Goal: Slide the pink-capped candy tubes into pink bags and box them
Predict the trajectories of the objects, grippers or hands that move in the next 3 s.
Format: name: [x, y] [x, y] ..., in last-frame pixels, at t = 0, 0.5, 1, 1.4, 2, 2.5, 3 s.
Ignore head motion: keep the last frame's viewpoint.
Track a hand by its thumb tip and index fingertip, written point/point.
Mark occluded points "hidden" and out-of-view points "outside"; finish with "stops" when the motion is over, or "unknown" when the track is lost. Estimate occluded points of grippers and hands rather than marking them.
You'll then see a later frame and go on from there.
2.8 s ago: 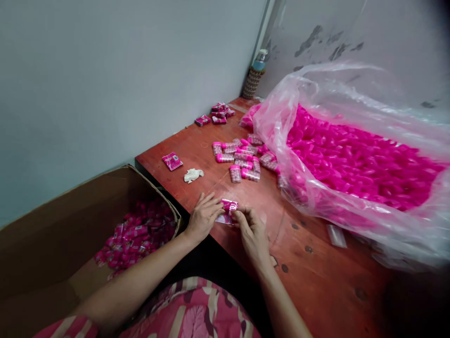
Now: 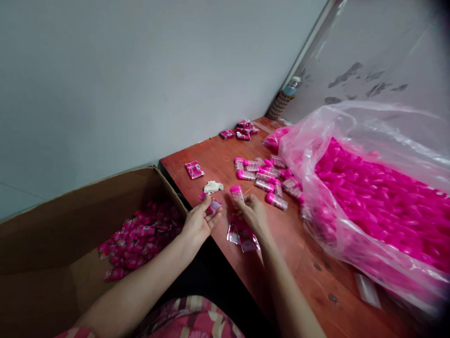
pink printed candy bag: [212, 204] [227, 207] [240, 204] [244, 204] [242, 214] [249, 230] [254, 231]
pink-capped candy tube: [237, 195] [245, 221] [246, 223] [247, 226] hidden hidden hidden
left hand: [209, 198]/[210, 200] [225, 201]/[226, 204] [239, 205]/[240, 212] [249, 212]/[245, 225] [252, 225]/[253, 235] [238, 239]/[235, 226] [254, 240]/[260, 229]
right hand: [236, 196]/[239, 203] [245, 228]/[246, 232] [246, 231]/[247, 233] [249, 231]/[248, 234] [253, 234]/[252, 228] [278, 236]/[273, 238] [269, 235]/[269, 229]

